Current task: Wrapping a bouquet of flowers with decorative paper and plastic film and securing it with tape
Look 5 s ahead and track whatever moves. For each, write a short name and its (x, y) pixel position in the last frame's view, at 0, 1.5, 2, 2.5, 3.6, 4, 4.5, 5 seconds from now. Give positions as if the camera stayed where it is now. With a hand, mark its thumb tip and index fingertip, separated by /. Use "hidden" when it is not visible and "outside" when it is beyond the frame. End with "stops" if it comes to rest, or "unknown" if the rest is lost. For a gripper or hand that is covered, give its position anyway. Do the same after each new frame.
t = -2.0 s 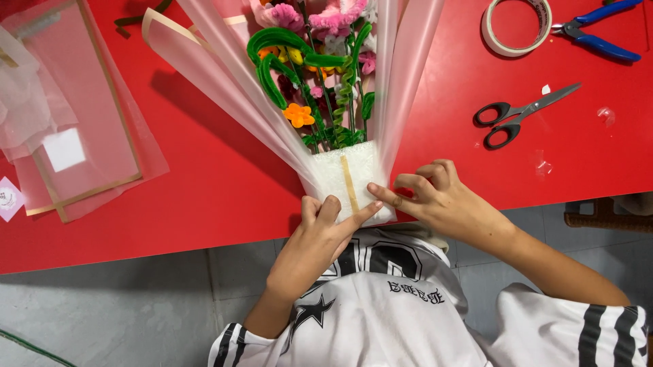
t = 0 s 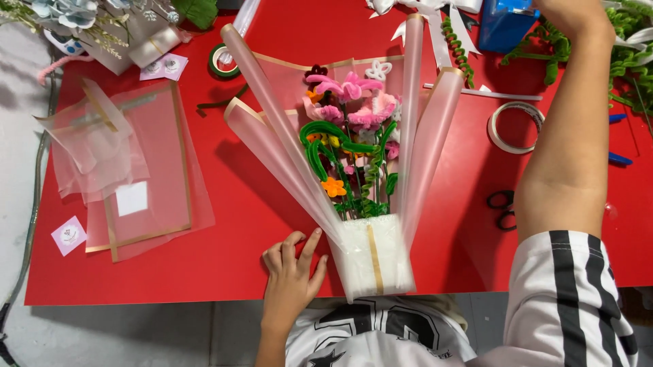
left hand: (322, 259)/(317, 231) (321, 258)/(314, 231) (327, 272)/(320, 247) (390, 311)/(397, 286) (374, 314)/(402, 296) (383, 311)/(392, 292) (374, 304)/(386, 291) (371, 298)/(392, 278)
right hand: (534, 2)/(549, 4) (507, 45)/(506, 42) (469, 217)/(446, 219) (418, 263)/(415, 275) (398, 274)/(422, 283) (392, 276)/(416, 281) (399, 261)/(428, 266) (431, 328)/(406, 291)

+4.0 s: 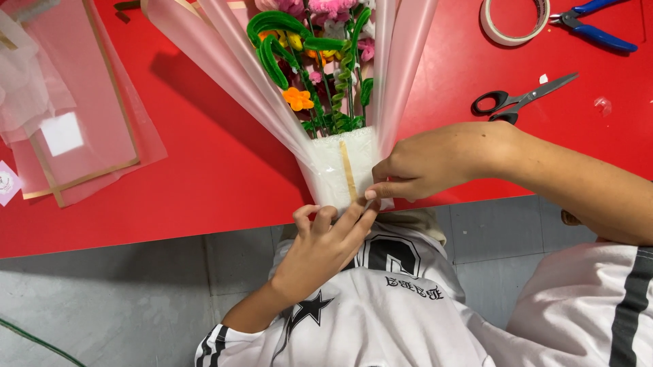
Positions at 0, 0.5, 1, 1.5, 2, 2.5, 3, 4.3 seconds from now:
pipe-cleaner flower bouquet wrapped in translucent film: (318, 71) (318, 71) (318, 71) (318, 71) (318, 71) (318, 71) (318, 71) (331, 66)
left hand: (363, 228)/(371, 210) (354, 223)/(365, 209) (350, 218)/(371, 197) (354, 221)/(377, 195) (361, 225)/(375, 193) (362, 218)/(369, 182) (294, 207)/(290, 181) (339, 212)/(360, 202)
right hand: (369, 193)/(395, 197) (377, 177)/(407, 181) (409, 239)/(385, 207) (406, 236)/(387, 207) (404, 241)/(387, 205) (392, 236)/(378, 200) (412, 180)/(411, 146) (434, 207)/(408, 164)

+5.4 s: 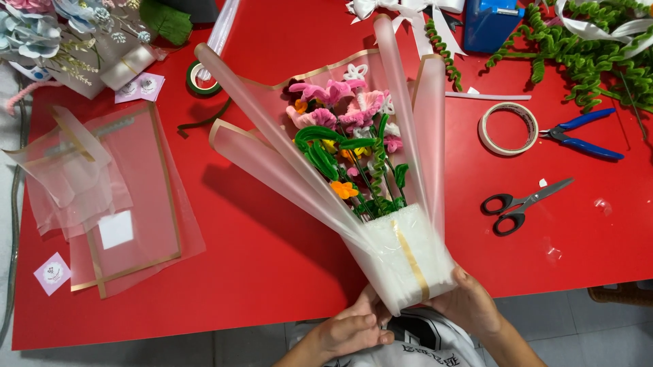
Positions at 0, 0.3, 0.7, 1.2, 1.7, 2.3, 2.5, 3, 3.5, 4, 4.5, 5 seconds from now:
pipe-cleaner flower bouquet wrapped in translucent film: (353, 163) (354, 165) (354, 166) (351, 171) (487, 84) (325, 145) (316, 154) (313, 165) (313, 153) stops
left hand: (373, 319)/(389, 277) (370, 317)/(385, 274) (374, 324)/(388, 308) (386, 332)/(400, 303) (401, 243)/(449, 224) (396, 196)/(426, 176) (392, 222)/(420, 200) (395, 222)/(418, 193) (397, 196)/(405, 179) (395, 195)/(416, 186) (403, 191)/(419, 185) (401, 189)/(416, 185)
right hand: (454, 268)/(415, 249) (456, 268)/(419, 249) (455, 277)/(413, 258) (445, 296)/(408, 257) (500, 239)/(515, 187) (453, 214)/(438, 172) (448, 225)/(429, 186) (436, 234)/(418, 202) (451, 204)/(450, 183) (455, 185)/(454, 168) (546, 5)/(552, 11) (515, 2)/(518, 0)

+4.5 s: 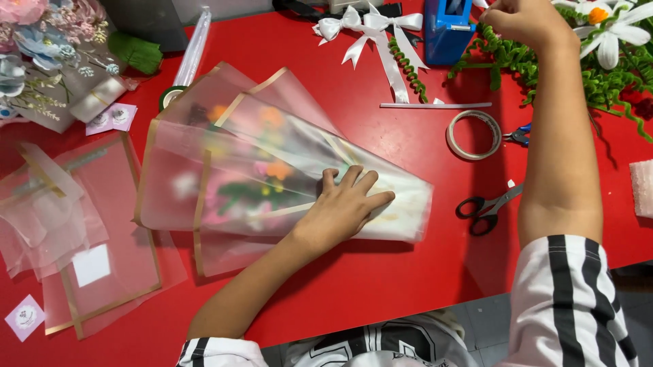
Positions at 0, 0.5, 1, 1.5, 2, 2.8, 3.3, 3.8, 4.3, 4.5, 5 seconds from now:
right hand: (487, 21)/(493, 26) (460, 19)/(463, 17) (470, 17)/(476, 15) (460, 56)/(458, 57) (458, 59)/(457, 59) (452, 132)/(439, 125) (428, 201)/(407, 198) (428, 198)/(409, 197) (431, 207)/(419, 174) (413, 237)/(401, 195) (414, 220)/(407, 179)

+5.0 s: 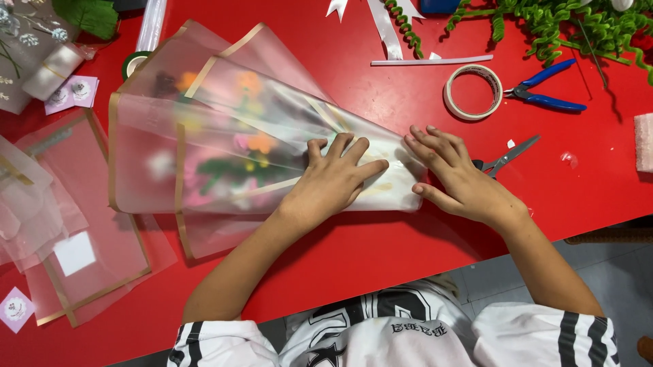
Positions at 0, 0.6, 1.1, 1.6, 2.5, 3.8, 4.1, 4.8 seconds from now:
pipe-cleaner flower bouquet wrapped in translucent film: (266, 145) (266, 145) (266, 145) (266, 145) (268, 147) (269, 140) (277, 125) (353, 98)
left hand: (359, 177)/(381, 167) (359, 178)/(380, 167) (358, 178)/(380, 168) (357, 179)/(380, 168) (384, 249)/(383, 246) (385, 253)/(395, 243) (406, 271)/(418, 266) (417, 325)/(443, 322)
right hand: (411, 191)/(403, 147) (413, 181)/(407, 135) (411, 183)/(406, 139) (409, 193)/(398, 156) (419, 155)/(405, 157) (409, 165)/(395, 172) (450, 151)/(417, 143) (434, 208)/(417, 152)

